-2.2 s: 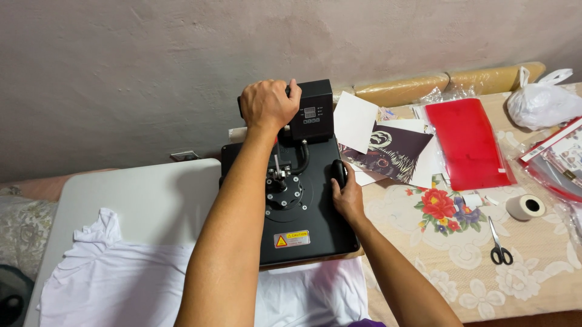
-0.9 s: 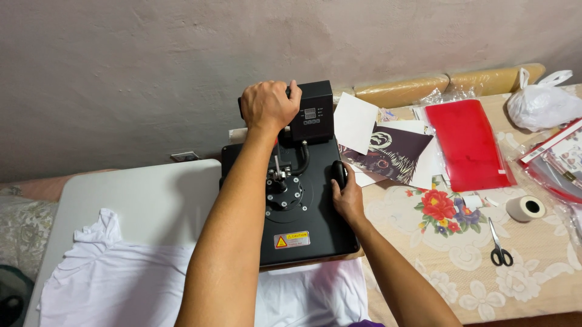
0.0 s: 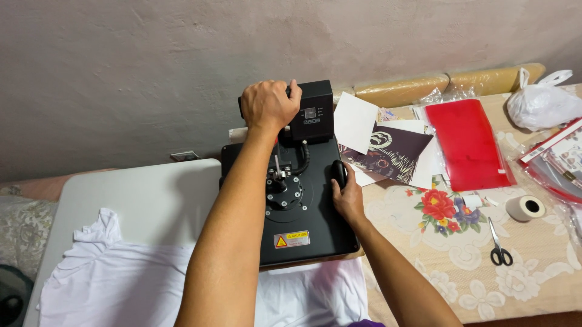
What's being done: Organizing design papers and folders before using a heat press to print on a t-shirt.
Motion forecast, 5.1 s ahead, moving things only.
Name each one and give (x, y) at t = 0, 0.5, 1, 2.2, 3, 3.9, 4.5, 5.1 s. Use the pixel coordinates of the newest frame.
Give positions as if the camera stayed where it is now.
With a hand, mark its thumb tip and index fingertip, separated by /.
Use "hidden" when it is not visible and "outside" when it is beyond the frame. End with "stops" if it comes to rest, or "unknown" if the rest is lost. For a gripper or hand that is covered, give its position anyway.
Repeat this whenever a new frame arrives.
black heat press lever handle: (269, 104) (269, 103) (269, 103) (269, 103) (270, 104) (286, 219) (290, 233) (290, 234)
left hand: (294, 86)/(283, 102) (294, 86)/(284, 101) (295, 86)/(284, 101) (294, 86)/(284, 102) (295, 86)/(285, 101) (334, 229)/(306, 233) (314, 241)/(307, 253) (313, 255)/(307, 243)
right hand: (332, 182)/(344, 163) (333, 183)/(345, 163) (332, 182)/(344, 163) (333, 182)/(344, 162) (332, 183)/(344, 163) (333, 182)/(343, 163) (330, 186)/(346, 166) (252, 249)/(260, 223)

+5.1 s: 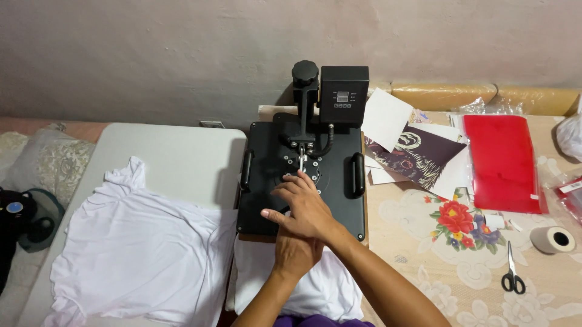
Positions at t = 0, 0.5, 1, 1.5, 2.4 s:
left hand: (318, 236)/(314, 224) (320, 248)/(315, 231) (316, 238)/(312, 217) (319, 237)/(308, 233) (318, 233)/(310, 236)
right hand: (262, 216)/(273, 195) (270, 212)/(279, 199) (275, 213)/(279, 202) (296, 186)/(304, 170) (350, 169)/(356, 173)

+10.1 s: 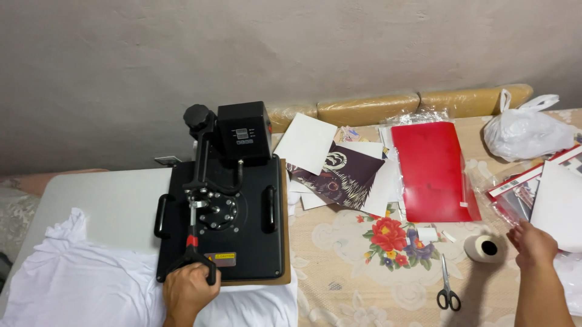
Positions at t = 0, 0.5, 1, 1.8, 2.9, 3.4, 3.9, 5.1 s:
black heat press lever handle: (192, 256) (207, 250) (213, 246) stops
left hand: (214, 270)/(205, 283) (229, 267)/(222, 270) (222, 279)/(225, 276) stops
right hand: (517, 217)/(520, 223) (278, 222)/(290, 209) (264, 204)/(275, 186) stops

